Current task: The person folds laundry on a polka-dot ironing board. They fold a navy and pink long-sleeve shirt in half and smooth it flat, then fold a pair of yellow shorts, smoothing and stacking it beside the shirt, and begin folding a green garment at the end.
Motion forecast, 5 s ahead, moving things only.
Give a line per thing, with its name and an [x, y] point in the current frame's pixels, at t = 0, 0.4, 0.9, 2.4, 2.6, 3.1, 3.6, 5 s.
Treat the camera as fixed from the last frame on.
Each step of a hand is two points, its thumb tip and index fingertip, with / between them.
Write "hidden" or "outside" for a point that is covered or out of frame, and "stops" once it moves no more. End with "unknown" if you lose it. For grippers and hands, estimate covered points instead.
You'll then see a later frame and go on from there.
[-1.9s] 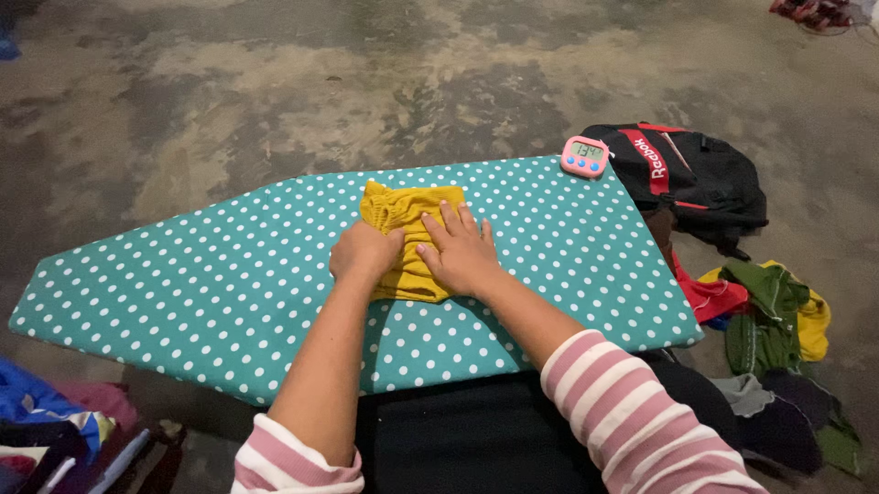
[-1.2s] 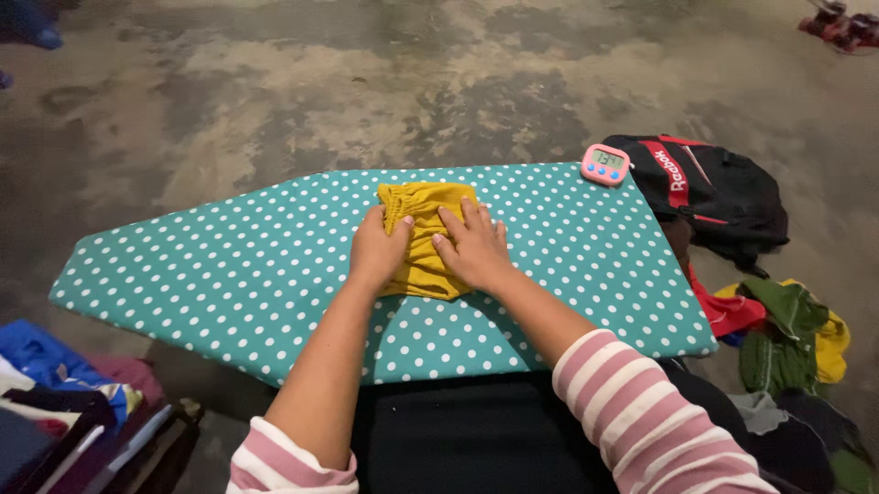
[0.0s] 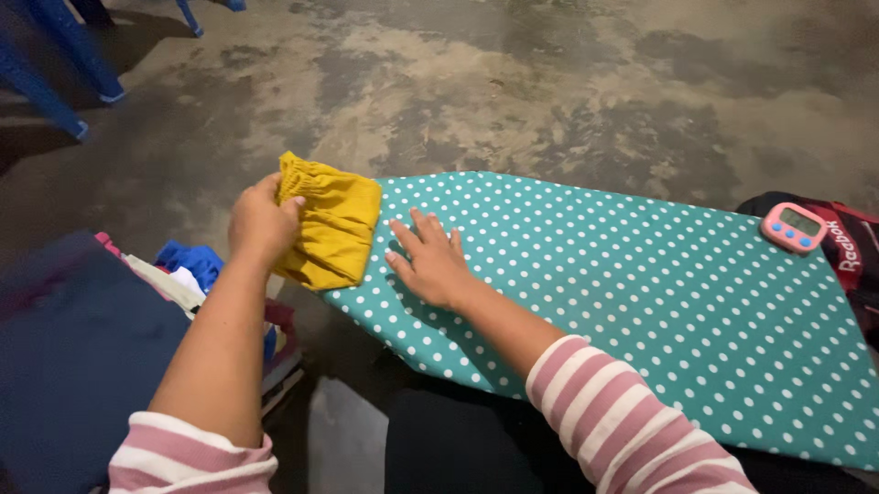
yellow shorts with elastic waistband: [327, 224] [308, 228] stops
left hand: [297, 199]/[280, 173] [304, 206]/[285, 175] [416, 224]/[397, 190] [781, 306]/[774, 265] [846, 339]/[843, 294] outside outside [873, 439]/outside
right hand: [390, 259]/[393, 224] [376, 263]/[378, 227] [445, 255]/[451, 224] [809, 318]/[841, 294] [866, 356]/outside outside outside outside

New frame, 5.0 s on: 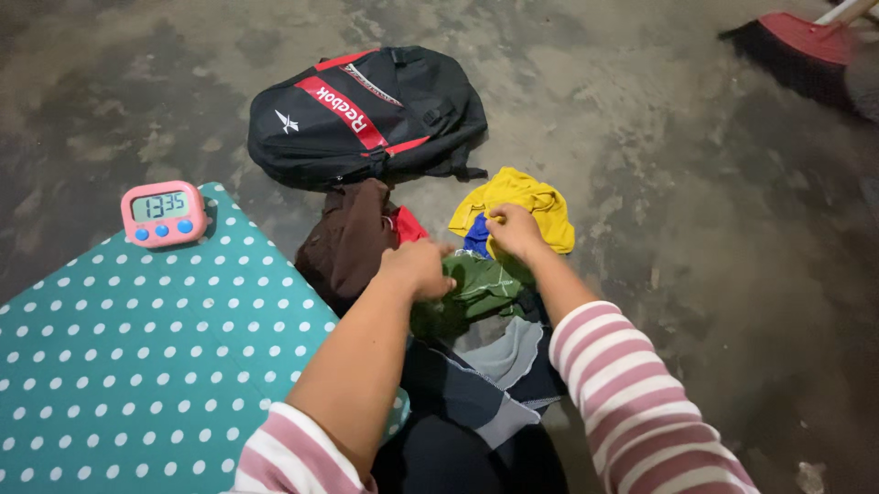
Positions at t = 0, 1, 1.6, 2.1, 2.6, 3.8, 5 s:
yellow sleeveless top: [522, 211] [492, 227] [377, 215] [154, 299] outside outside outside
green garment with white stitching: [474, 290] [448, 329] stops
left hand: [446, 288]/[448, 252] [441, 249]/[439, 214] [397, 269]/[331, 164] [234, 305]/[204, 237] outside outside outside
right hand: [489, 223]/[493, 214] [503, 213]/[512, 199] [386, 148]/[394, 136] [156, 245]/[157, 180] [13, 324]/[10, 275] outside outside

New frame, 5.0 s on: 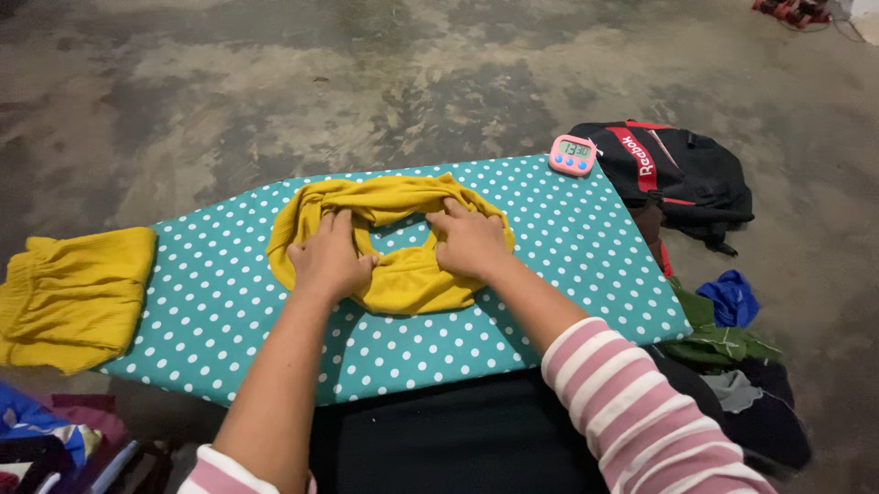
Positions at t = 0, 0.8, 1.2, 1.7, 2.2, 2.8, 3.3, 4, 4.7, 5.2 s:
yellow sleeveless top: [393, 247] [393, 248] [391, 246] [392, 250] [389, 248] [402, 243] [389, 249] [386, 223] stops
left hand: [373, 257]/[344, 211] [351, 239]/[343, 242] [311, 237]/[307, 239] [368, 259]/[346, 238] [324, 236]/[316, 223] [316, 220]/[306, 200] [357, 253]/[351, 239] [289, 173]/[305, 178] [239, 174]/[249, 152] [251, 154]/[247, 160]
right hand: [442, 245]/[432, 215] [455, 237]/[453, 229] [433, 241]/[447, 217] [449, 227]/[452, 227] [469, 184]/[471, 178] [463, 176]/[461, 158] [428, 225]/[460, 244] [471, 108]/[461, 119] [493, 156]/[485, 139] [457, 107]/[454, 111]

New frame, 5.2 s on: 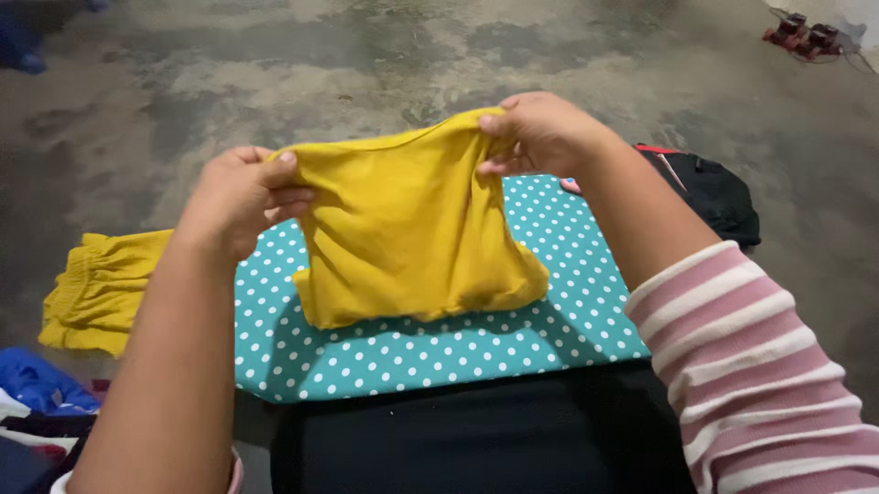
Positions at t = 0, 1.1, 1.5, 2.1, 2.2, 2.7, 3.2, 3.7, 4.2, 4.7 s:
yellow sleeveless top: [408, 224] [399, 215] [399, 218] [425, 233] [426, 234] [412, 255] [421, 253] [410, 252] stops
left hand: [291, 152]/[287, 158] [421, 274]/[417, 264] [363, 267]/[372, 239] [319, 270]/[330, 263] [314, 285]/[324, 272] [332, 274]/[321, 270] [383, 217]/[359, 191] [341, 231]/[342, 223] [306, 249]/[298, 236] [361, 344]/[355, 298]
right hand: [487, 113]/[483, 117] [433, 297]/[415, 245] [445, 269]/[426, 260] [511, 259]/[509, 257] [517, 263]/[513, 261] [494, 248]/[513, 263] [475, 250]/[490, 218] [459, 239]/[466, 212] [468, 256]/[461, 239] [479, 304]/[476, 283]

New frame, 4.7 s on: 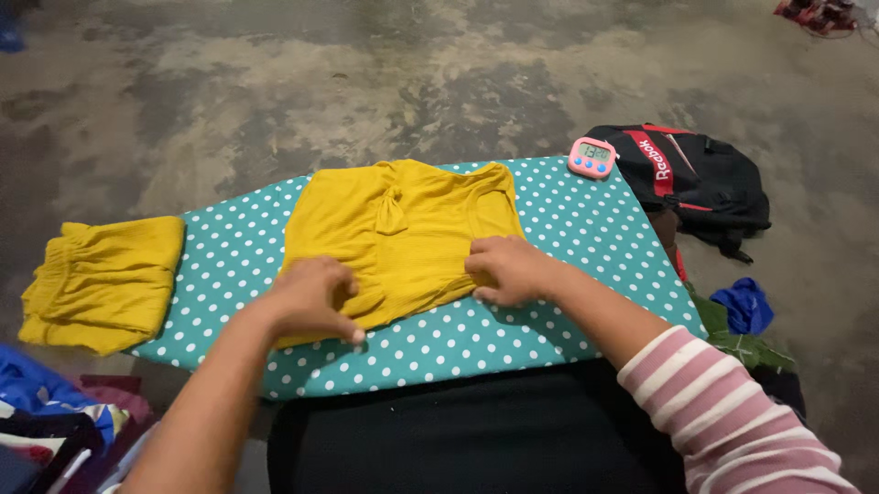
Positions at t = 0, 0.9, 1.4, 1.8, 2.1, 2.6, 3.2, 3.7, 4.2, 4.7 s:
yellow sleeveless top: [401, 247] [404, 225] [404, 236] [410, 242] [407, 240] [416, 240] [414, 240] [415, 246] [417, 252] [415, 260]
left hand: [358, 339]/[351, 293] [313, 234]/[294, 219] [306, 273]/[306, 267] [327, 258]/[327, 238] [315, 239]/[310, 220] [373, 209]/[373, 181] [381, 221]/[399, 164] [363, 196]/[365, 183] [334, 210]/[338, 203] [310, 235]/[314, 225]
right hand: [477, 298]/[474, 276] [508, 203]/[505, 200] [511, 236]/[527, 238] [517, 225]/[519, 224] [524, 229]/[526, 216] [493, 204]/[499, 188] [497, 210]/[491, 182] [499, 207]/[499, 193] [502, 214]/[512, 212] [518, 227]/[525, 218]

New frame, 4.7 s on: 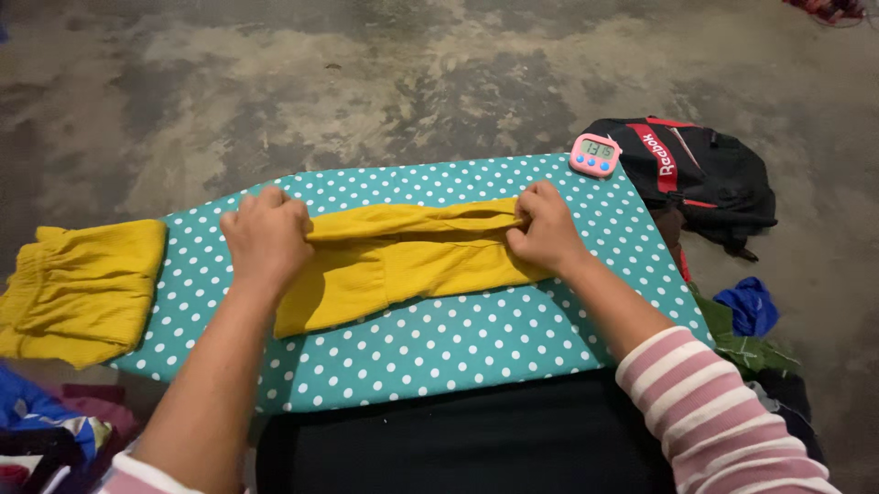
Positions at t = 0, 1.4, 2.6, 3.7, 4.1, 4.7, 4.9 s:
yellow sleeveless top: [409, 261] [405, 256] [420, 254] [415, 244] [424, 250] [412, 241] [412, 241]
left hand: [300, 236]/[304, 225] [391, 236]/[369, 212] [431, 218]/[426, 188] [353, 228]/[338, 216] [402, 242]/[371, 252] [387, 223]/[352, 240] [397, 230]/[369, 241]
right hand: [517, 226]/[524, 217] [498, 214]/[518, 215] [443, 189]/[427, 201] [439, 224]/[468, 235] [465, 235]/[480, 264] [433, 232]/[471, 234] [434, 234]/[459, 227]

